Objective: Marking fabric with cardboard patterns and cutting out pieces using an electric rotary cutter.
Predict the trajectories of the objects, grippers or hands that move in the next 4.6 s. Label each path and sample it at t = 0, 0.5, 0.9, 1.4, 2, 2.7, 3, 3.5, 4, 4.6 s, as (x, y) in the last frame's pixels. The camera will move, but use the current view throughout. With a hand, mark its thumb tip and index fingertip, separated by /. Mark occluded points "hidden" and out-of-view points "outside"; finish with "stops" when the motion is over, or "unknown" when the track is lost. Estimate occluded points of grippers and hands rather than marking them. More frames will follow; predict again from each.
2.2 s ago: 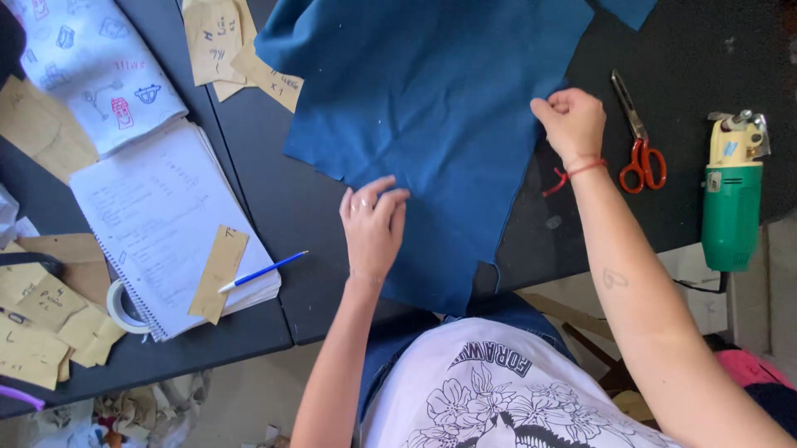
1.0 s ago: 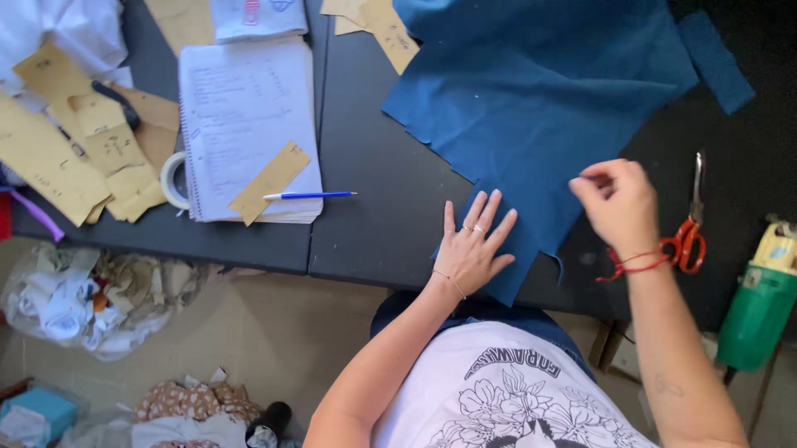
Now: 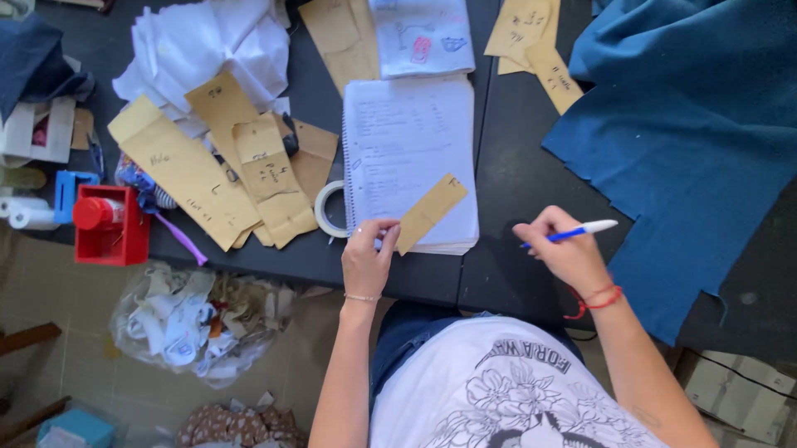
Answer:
blue pen with white cap: (569, 233) (566, 227) (538, 226) (531, 231) (742, 242) (693, 242) (733, 250) (720, 293) (716, 297) (688, 286)
long cardboard pattern marked 4 cintura: (230, 122) (235, 135) (238, 138) (292, 114) (709, 218) (680, 228) stops
short cardboard pattern marked 4 puño: (265, 162) (265, 162) (268, 152) (309, 167) stops
left hand: (398, 228)/(399, 226) (301, 217)/(247, 206) (270, 216)/(250, 202) (296, 211)/(286, 193) (573, 283)/(587, 270) (599, 281)/(609, 274) (597, 279)/(606, 270) (614, 280)/(627, 264) (609, 286)/(626, 266) (607, 285)/(624, 265)
right hand: (519, 232)/(533, 242) (534, 212)/(520, 225) (504, 214)/(494, 224) (496, 217)/(478, 223) (689, 234)/(723, 223) (686, 255)/(702, 246) (724, 260)/(730, 256) (723, 284)/(705, 284) (717, 289)/(699, 284) (682, 288)/(684, 285)

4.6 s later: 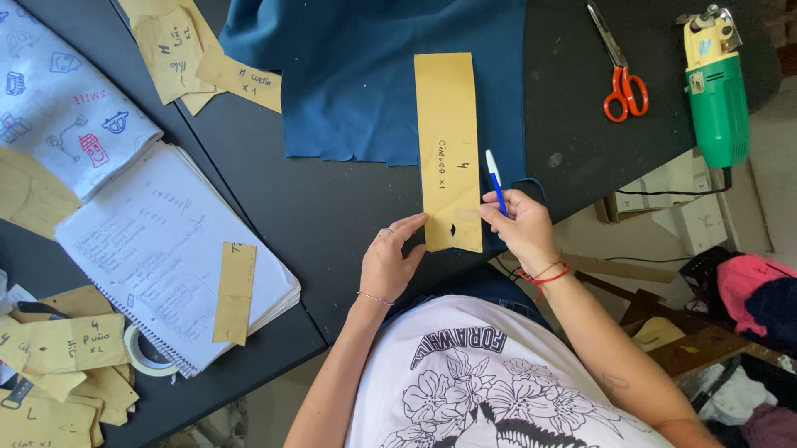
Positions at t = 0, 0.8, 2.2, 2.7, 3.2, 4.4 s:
blue pen with white cap: (498, 189) (500, 188) (247, 277) (239, 281) (236, 284) (525, 214)
long cardboard pattern marked 4 cintura: (448, 152) (473, 154) (203, 253) stops
long cardboard pattern marked 6 cintura: hidden hidden (27, 367) outside outside (494, 151)
wide cardboard pattern marked L: (37, 421) (37, 421) (80, 351) (75, 358) stops
left hand: (421, 250)/(425, 220) (371, 259)/(370, 238) (123, 385)/(74, 397) outside/(17, 447) outside (491, 144)/(493, 86)
right hand: (483, 207)/(488, 198) (487, 209)/(492, 205) (250, 300)/(250, 285) (245, 306)/(243, 293) (241, 308)/(239, 296) (508, 231)/(520, 214)

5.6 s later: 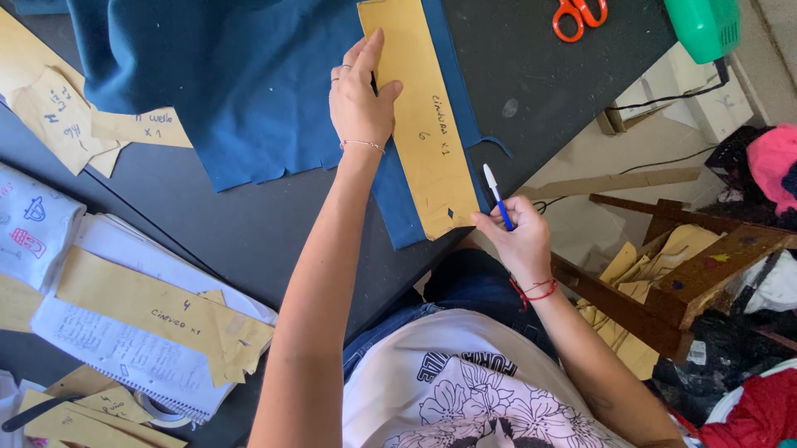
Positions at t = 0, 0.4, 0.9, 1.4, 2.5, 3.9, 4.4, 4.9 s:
blue pen with white cap: (501, 203) (498, 200) (511, 191) outside (452, 12) (535, 170) (412, 170) outside
left hand: (393, 85)/(375, 32) (391, 83)/(375, 33) (408, 102)/(421, 36) (406, 84)/(408, 26) (398, 91)/(405, 6) (462, 194)/(454, 158) (471, 208)/(471, 185) (452, 231)/(453, 173)
right hand: (475, 215)/(493, 218) (474, 215)/(491, 217) (496, 198)/(508, 201) outside outside (487, 180)/(480, 175) (403, 196)/(402, 195) outside

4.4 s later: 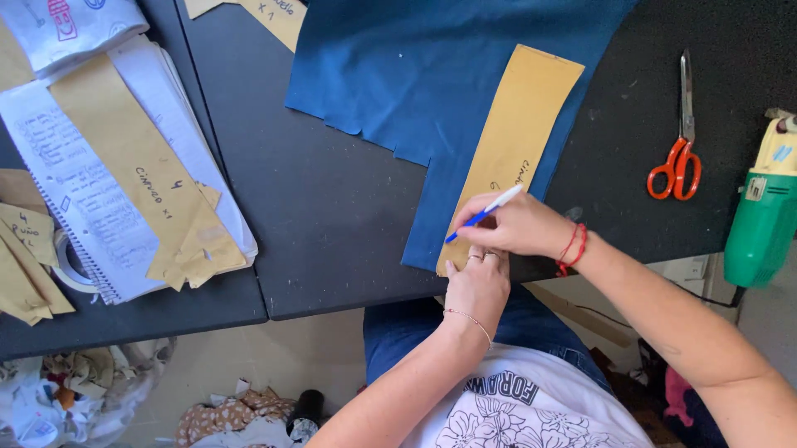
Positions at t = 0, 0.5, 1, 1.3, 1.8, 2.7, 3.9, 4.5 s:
blue pen with white cap: (483, 214) (586, 1) (668, 109) (658, 149) (693, 191) (311, 225) (495, 239) (470, 226)
long cardboard pattern marked 6 cintura: (511, 159) (511, 159) (516, 173) (606, 176) (626, 176) hidden (617, 180) (617, 180)
left hand: (492, 273)/(502, 253) (469, 283)/(503, 237) (497, 284)/(517, 273) (596, 293)/(618, 293) (543, 271)/(554, 251) (10, 280)/outside (380, 246)/(394, 226) (415, 270)/(425, 238)
right hand: (460, 230)/(458, 228) (540, 32)/(545, 32) (638, 135)/(621, 122) (663, 175)/(671, 144) (726, 170)/(714, 162) (216, 214)/(240, 206) (433, 197)/(451, 166) (454, 190)/(457, 166)

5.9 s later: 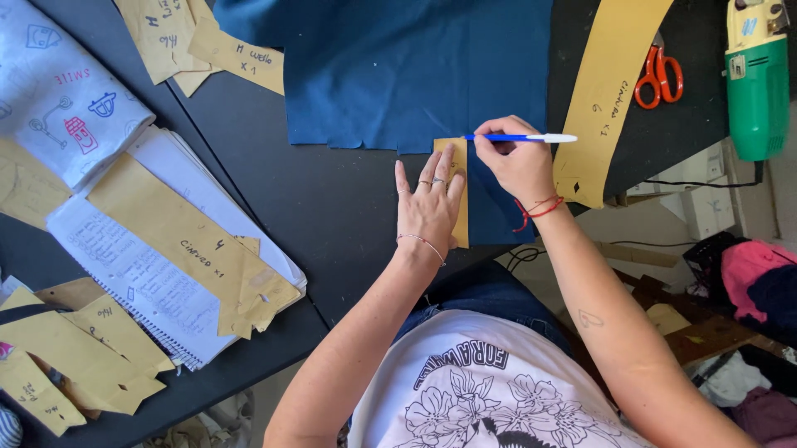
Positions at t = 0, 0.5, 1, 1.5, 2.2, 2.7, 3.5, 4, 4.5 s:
blue pen with white cap: (518, 138) (548, 126) stops
small cardboard pattern marked 6 cuello: (453, 192) (458, 191) (355, 212) (345, 211) stops
green electric rotary cutter: (757, 72) (757, 72) (779, 67) (699, 215) (489, 326) (485, 299) (485, 215) (489, 144) (490, 71)
left hand: (451, 247)/(463, 174) (446, 236)/(456, 220) (408, 271)/(428, 242) (463, 250)/(464, 246) (443, 258)/(455, 249) (441, 259)/(454, 250) (439, 260)/(448, 254) stops
right hand: (474, 136)/(476, 133) (574, 141)/(590, 144) (739, 97)/outside (687, 229)/(665, 205) (455, 326)/(496, 308) (462, 297)/(498, 289) (461, 213)/(490, 210) (463, 145)/(492, 145) (456, 75)/(484, 78)

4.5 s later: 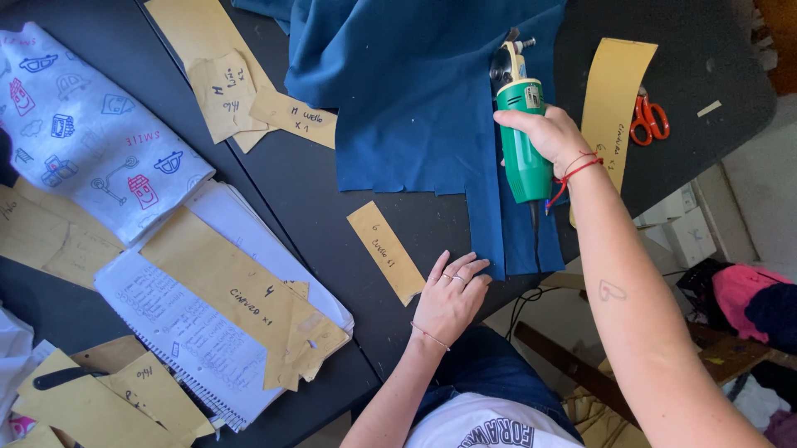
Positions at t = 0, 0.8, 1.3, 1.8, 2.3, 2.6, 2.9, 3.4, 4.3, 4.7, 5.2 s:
green electric rotary cutter: (522, 116) (633, 360) (623, 349) (614, 339) (616, 321) (615, 308) (616, 320) (613, 304) (607, 252) (603, 221) (599, 171)
left hand: (488, 284)/(489, 280) (544, 220)/(549, 202) (550, 229)/(557, 228) (536, 275)/(552, 265) (535, 276)/(551, 268) (536, 276)/(549, 268) (539, 274)/(552, 266) (538, 275)/(551, 269) stops
right hand: (493, 120)/(511, 123) (604, 369)/(609, 353) (592, 361)/(599, 349) (574, 353)/(595, 336) (576, 329)/(596, 317) (577, 316)/(597, 301) (576, 325)/(598, 308) (580, 311)/(598, 302) (578, 254)/(591, 251) (572, 222)/(587, 222) (565, 176)/(581, 178)

